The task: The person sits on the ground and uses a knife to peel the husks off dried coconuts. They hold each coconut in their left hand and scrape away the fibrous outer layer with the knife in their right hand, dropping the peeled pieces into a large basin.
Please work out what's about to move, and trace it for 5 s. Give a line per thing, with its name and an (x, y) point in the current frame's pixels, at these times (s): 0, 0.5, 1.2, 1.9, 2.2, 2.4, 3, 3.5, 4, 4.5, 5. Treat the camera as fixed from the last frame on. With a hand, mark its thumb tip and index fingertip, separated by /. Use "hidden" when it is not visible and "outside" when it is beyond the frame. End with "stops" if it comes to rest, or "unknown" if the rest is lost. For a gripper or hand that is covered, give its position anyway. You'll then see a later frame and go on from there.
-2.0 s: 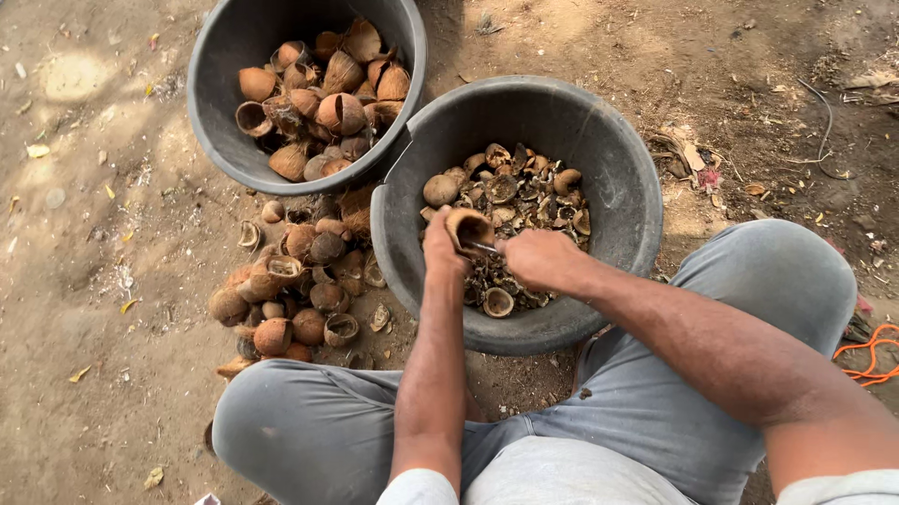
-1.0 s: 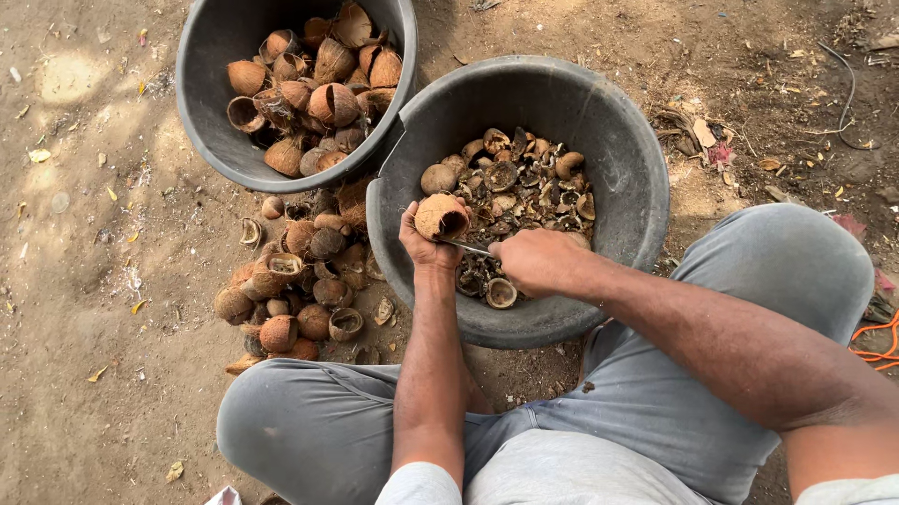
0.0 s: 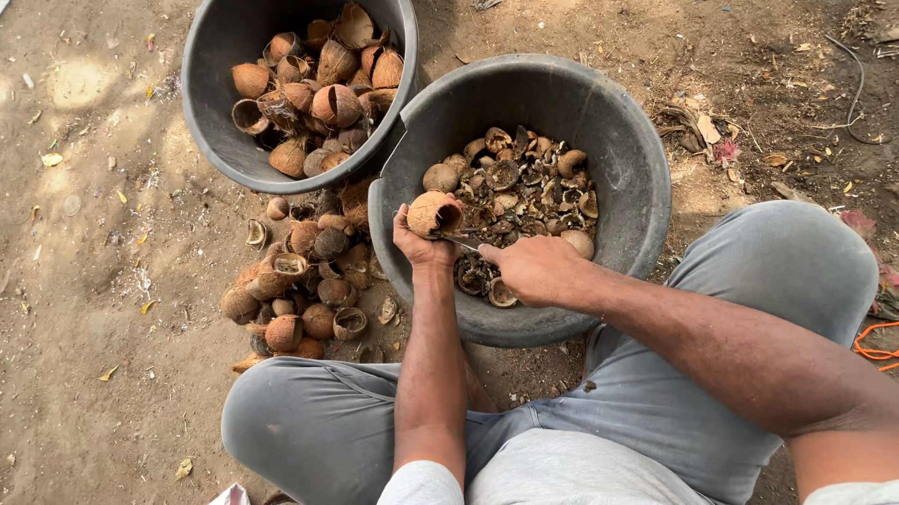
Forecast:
knife: (471, 248) (472, 238) (471, 247) (467, 246) (472, 248) (459, 248) (475, 228) (485, 212) (505, 165) (470, 249) (444, 260)
smooth tan coconut shell: (434, 215) (457, 216) (444, 216) (436, 214) (447, 222) (443, 216) (443, 203) (436, 192) (411, 222) (409, 220) (418, 223)
left hand: (402, 207)/(431, 190) (420, 208)/(439, 191) (409, 205)/(429, 190) (406, 212)/(434, 189) (414, 214)/(435, 197) (407, 208)/(429, 191) (426, 192)/(400, 197) (458, 189)/(421, 184) (383, 212)/(401, 195) (383, 216)/(408, 198) (397, 216)/(424, 199)
right hand: (511, 281)/(481, 248) (503, 258)/(479, 233) (508, 261)/(480, 244) (513, 276)/(478, 243) (508, 268)/(477, 243) (512, 278)/(470, 243) (521, 254)/(486, 224) (501, 233)/(484, 199) (512, 197)/(504, 154) (495, 273)/(474, 243) (478, 282)/(459, 281)

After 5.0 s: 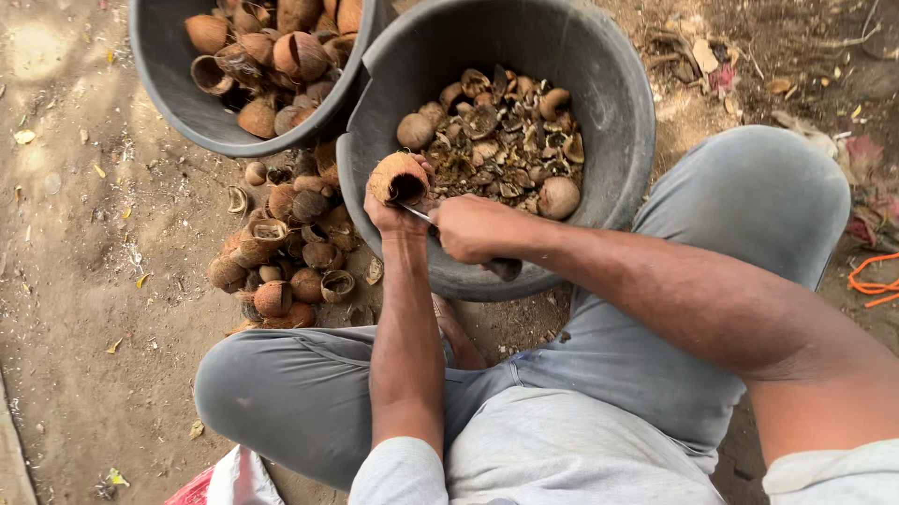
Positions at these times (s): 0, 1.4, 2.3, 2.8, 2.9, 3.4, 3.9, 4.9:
knife: (423, 216) (424, 197) (424, 219) (427, 190) (430, 187) (433, 204) (430, 206) (485, 133)
smooth tan coconut shell: (399, 180) (395, 173) (390, 182) (405, 169) (404, 170) (396, 181) (397, 180) (381, 152)
left hand: (375, 174)/(401, 154) (366, 170)/(380, 142) (367, 180)/(372, 156) (371, 172)/(381, 152) (371, 174)/(380, 152) (365, 181)/(363, 163) (365, 184)/(365, 164) (353, 171)/(342, 173)
right hand: (458, 236)/(441, 236) (456, 224)/(446, 204) (461, 229)/(438, 209) (468, 217)/(450, 186) (469, 220)/(453, 189) (473, 229)/(443, 209) (466, 234)/(437, 210) (530, 172)/(520, 147)

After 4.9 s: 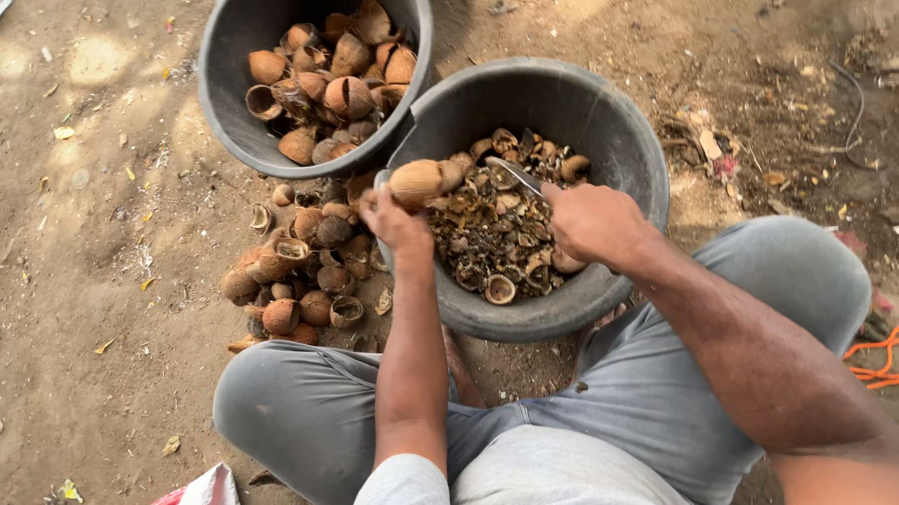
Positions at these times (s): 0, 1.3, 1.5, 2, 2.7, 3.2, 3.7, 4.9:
knife: (525, 178) (487, 270) (478, 235) (464, 192) (512, 178) (490, 187) (471, 207) (489, 199)
hairy orange-brown coconut: (361, 187) (361, 187) (361, 187) (361, 187) (361, 187) (395, 197) (383, 219) (455, 193)
left hand: (389, 194)/(377, 195) (357, 226)/(330, 204) (355, 226)/(333, 204) (313, 226)/(336, 198) (317, 174)/(319, 176) (396, 189)/(391, 182) (390, 232)/(384, 226) (431, 206)/(462, 184)
right hand: (564, 218)/(554, 195) (527, 253)/(496, 250) (525, 234)/(495, 220) (491, 217)/(481, 184) (544, 207)/(539, 170) (518, 206)/(508, 177) (505, 230)/(491, 195) (477, 210)/(483, 210)

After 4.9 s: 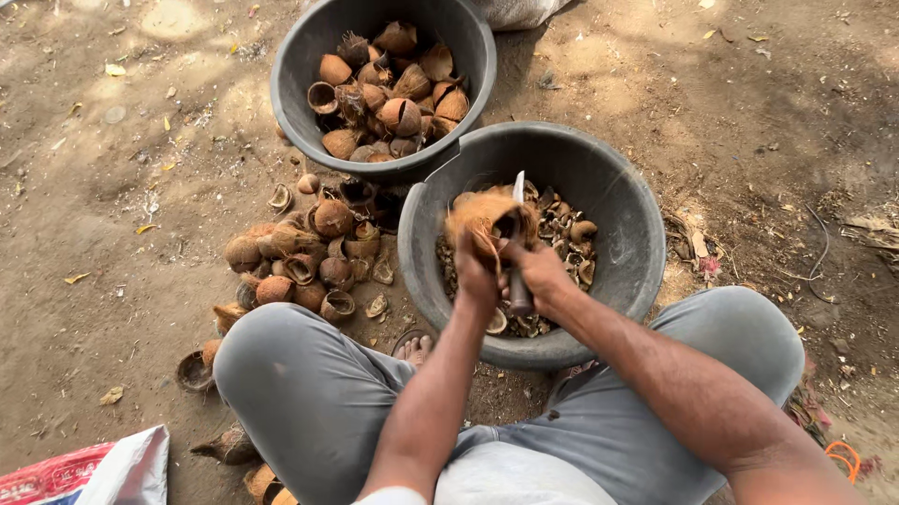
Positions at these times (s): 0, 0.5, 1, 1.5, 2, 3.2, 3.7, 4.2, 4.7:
knife: (517, 238) (501, 265) (499, 265) (499, 281) (490, 270) (508, 269) (496, 264) (505, 274) (506, 268)
hairy orange-brown coconut: (487, 224) (448, 221) (459, 225) (470, 237) (455, 228) (479, 233) (462, 225) (466, 230) (480, 233)
left hand: (466, 228)/(494, 220) (423, 210)/(441, 196) (440, 213)/(456, 203) (463, 219)/(469, 216) (438, 210)/(446, 211) (469, 215)/(479, 211) (437, 215)/(450, 213) (453, 215)/(459, 207) (463, 218)/(474, 210)
right hand: (505, 244)/(506, 246) (545, 297)/(531, 269) (544, 295)/(522, 266) (535, 306)/(513, 281) (523, 294)/(509, 277) (540, 302)/(526, 272) (520, 290)/(511, 269) (544, 303)/(524, 276) (538, 302)/(527, 275)

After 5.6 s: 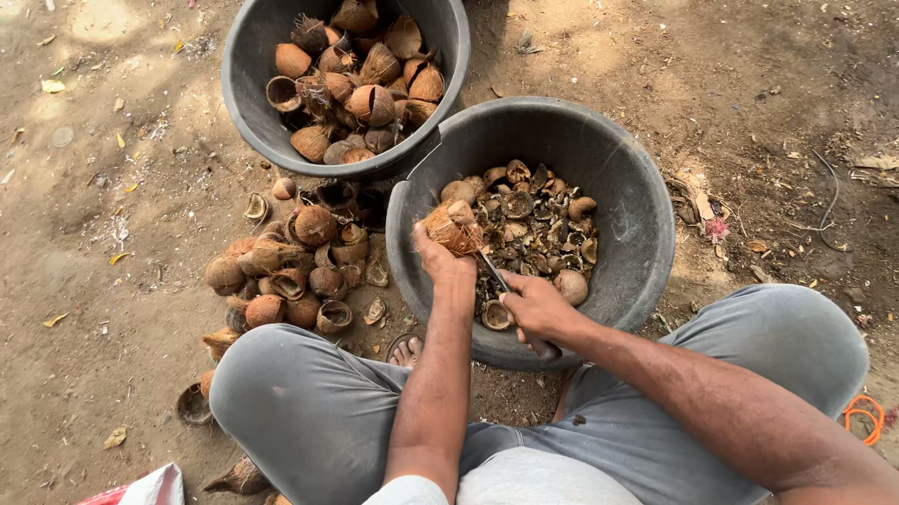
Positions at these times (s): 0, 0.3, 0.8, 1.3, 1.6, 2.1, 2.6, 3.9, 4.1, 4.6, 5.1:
knife: (496, 275) (500, 251) (505, 261) (499, 254) (512, 246) (505, 258) (511, 258) (487, 272) (494, 274) (491, 258) (496, 264)
hairy orange-brown coconut: (452, 227) (435, 225) (450, 230) (451, 231) (432, 228) (430, 228) (429, 222) (445, 225) (454, 226) (450, 233) (464, 237)
left hand: (417, 223)/(433, 210) (401, 217)/(420, 200) (436, 215)/(436, 207) (417, 221)/(428, 215) (404, 219)/(427, 201) (423, 213)/(420, 204) (424, 210)/(409, 203) (420, 214)/(439, 195) (440, 214)/(446, 197) (420, 217)/(439, 202) (437, 214)/(463, 202)
right hand: (505, 299)/(493, 269) (540, 287)/(522, 256) (543, 289)/(525, 257) (518, 279)/(509, 255) (531, 278)/(518, 247) (524, 282)/(513, 261) (521, 284)/(516, 270) (536, 300)/(513, 274) (542, 307)/(519, 274) (535, 287)/(516, 256) (540, 296)/(520, 261)

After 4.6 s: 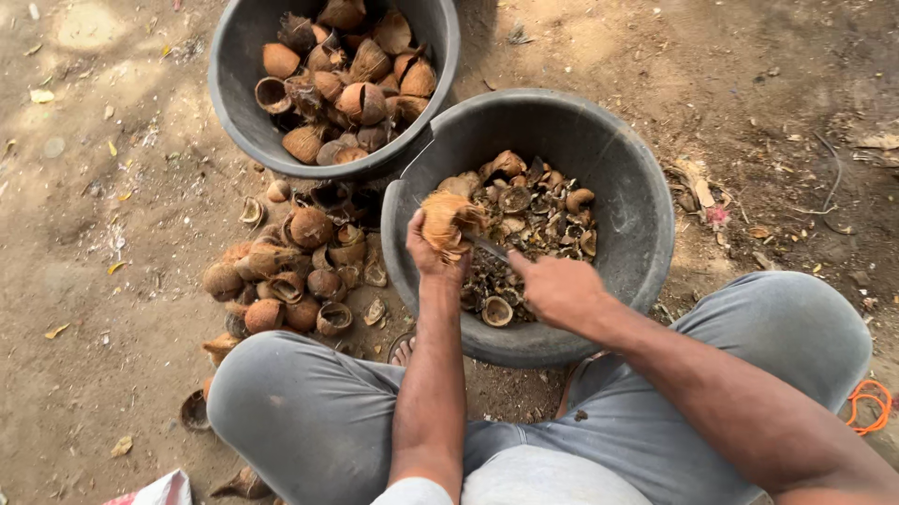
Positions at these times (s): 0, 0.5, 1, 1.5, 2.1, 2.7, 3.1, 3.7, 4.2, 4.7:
knife: (492, 248) (497, 254) (492, 253) (540, 214) (524, 228) (501, 235) (496, 234) (502, 172) (522, 219) (500, 257)
hairy orange-brown coconut: (451, 222) (466, 226) (450, 222) (442, 191) (361, 43) stops
coconut half with pale interior: hidden hidden hidden hidden hidden (350, 234) (356, 241) (416, 194) (479, 241) (447, 212)
left hand: (418, 208)/(437, 192) (435, 205)/(462, 191) (420, 218)/(445, 194) (449, 188)/(415, 161) (314, 121)/(357, 113) (352, 255)/(335, 252) (371, 253)/(363, 246) (442, 215)/(415, 216) (436, 229)/(466, 205) (419, 201)/(435, 186)
right hand: (536, 276)/(517, 245) (542, 285)/(521, 250) (516, 283)/(499, 252) (576, 257)/(568, 233) (569, 261)/(549, 233) (536, 260)/(528, 234) (531, 253)/(523, 233) (487, 213)/(498, 205) (504, 245)/(509, 243) (545, 290)/(528, 260)

